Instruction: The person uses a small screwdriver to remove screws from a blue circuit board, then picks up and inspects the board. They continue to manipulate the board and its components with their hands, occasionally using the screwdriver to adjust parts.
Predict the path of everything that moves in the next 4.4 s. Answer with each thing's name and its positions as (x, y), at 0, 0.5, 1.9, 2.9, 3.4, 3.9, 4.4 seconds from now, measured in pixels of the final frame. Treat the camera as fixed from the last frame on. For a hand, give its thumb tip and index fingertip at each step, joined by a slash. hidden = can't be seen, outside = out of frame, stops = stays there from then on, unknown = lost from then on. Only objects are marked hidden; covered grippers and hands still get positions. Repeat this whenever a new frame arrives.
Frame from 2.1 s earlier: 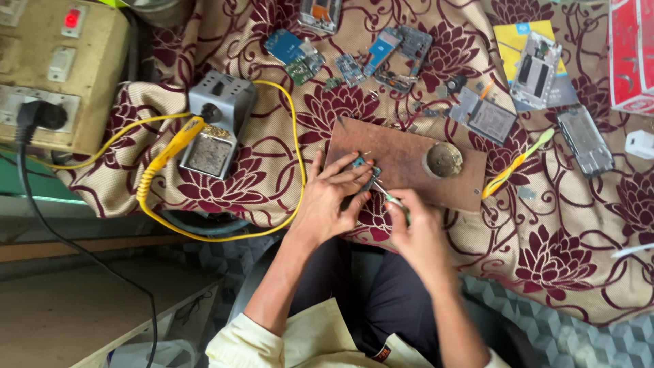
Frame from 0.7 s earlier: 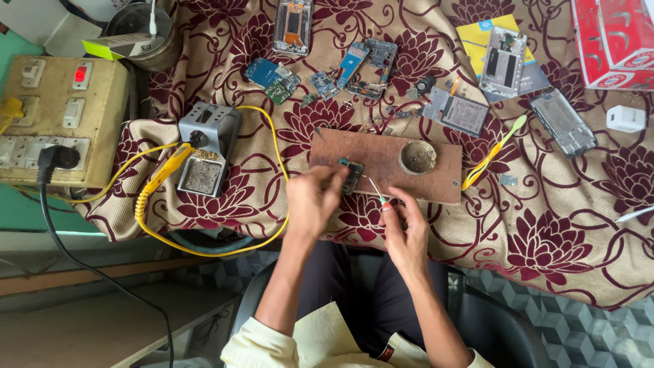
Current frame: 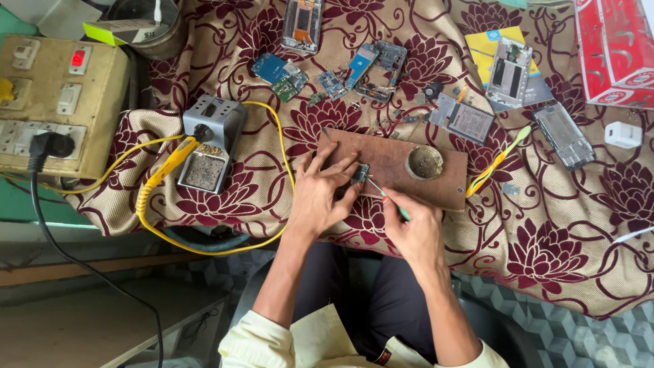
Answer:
small blue circuit board: (359, 174) (358, 171) (361, 180) (363, 232) (376, 265) (374, 267) (381, 278)
green and white screwdriver: (393, 203) (382, 195) (395, 176) (389, 161) stops
left hand: (358, 187)/(357, 166) (355, 184)/(354, 169) (364, 205)/(355, 170) (367, 246)/(363, 253) (376, 274)/(379, 275) (373, 276)/(380, 279) (368, 282)/(376, 267)
right hand: (387, 199)/(386, 187) (382, 200)/(380, 187) (403, 182)/(399, 170) (385, 248)/(379, 234) (397, 267)/(390, 270) (411, 260)/(400, 260) (397, 184)/(397, 154)

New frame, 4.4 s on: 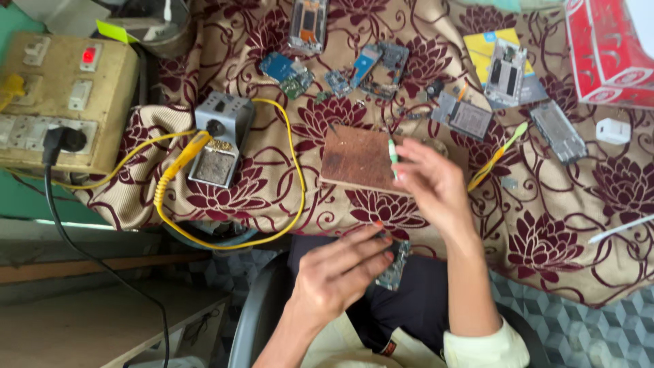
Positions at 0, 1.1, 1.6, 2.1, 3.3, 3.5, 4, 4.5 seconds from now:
small blue circuit board: (392, 264) (391, 277) (392, 270) (384, 274) (434, 340) (391, 270) (377, 253) (374, 199)
left hand: (379, 268)/(387, 252) (373, 283)/(382, 266) (397, 276)/(390, 269) (366, 269)/(380, 255) (407, 335)/(423, 323) (394, 276)/(389, 270) (374, 259)/(370, 240) (367, 198)/(368, 195)
right hand: (404, 176)/(404, 147) (415, 264)/(418, 264) (417, 253)/(412, 254) (416, 274)/(406, 250) (453, 282)/(446, 282) (436, 202)/(430, 200) (400, 174)/(406, 160) (404, 171)/(408, 163)

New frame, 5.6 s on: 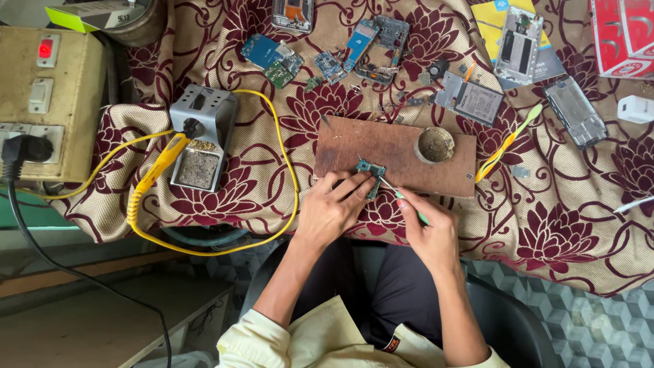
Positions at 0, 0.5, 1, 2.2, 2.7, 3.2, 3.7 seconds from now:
small blue circuit board: (369, 177) (371, 172) (372, 169) (373, 171) (355, 176) (371, 179) (374, 168)
green and white screwdriver: (407, 202) (410, 183) (413, 193) hidden hidden hidden (550, 152)
yellow and green toothbrush: (508, 143) (508, 143) (508, 143) (508, 143) (508, 143) (532, 131) (414, 191)
left hand: (362, 201)/(372, 180) (358, 201)/(373, 176) (357, 198)/(373, 174) (355, 197)/(372, 176) (345, 171)/(342, 159) (359, 176)/(355, 157) (362, 179)/(357, 173)
right hand: (403, 202)/(402, 188) (410, 190)/(411, 175) (411, 192)/(411, 180) (409, 232)/(390, 216) (520, 159)/(534, 138) (518, 156)/(535, 136) (402, 208)/(405, 197)

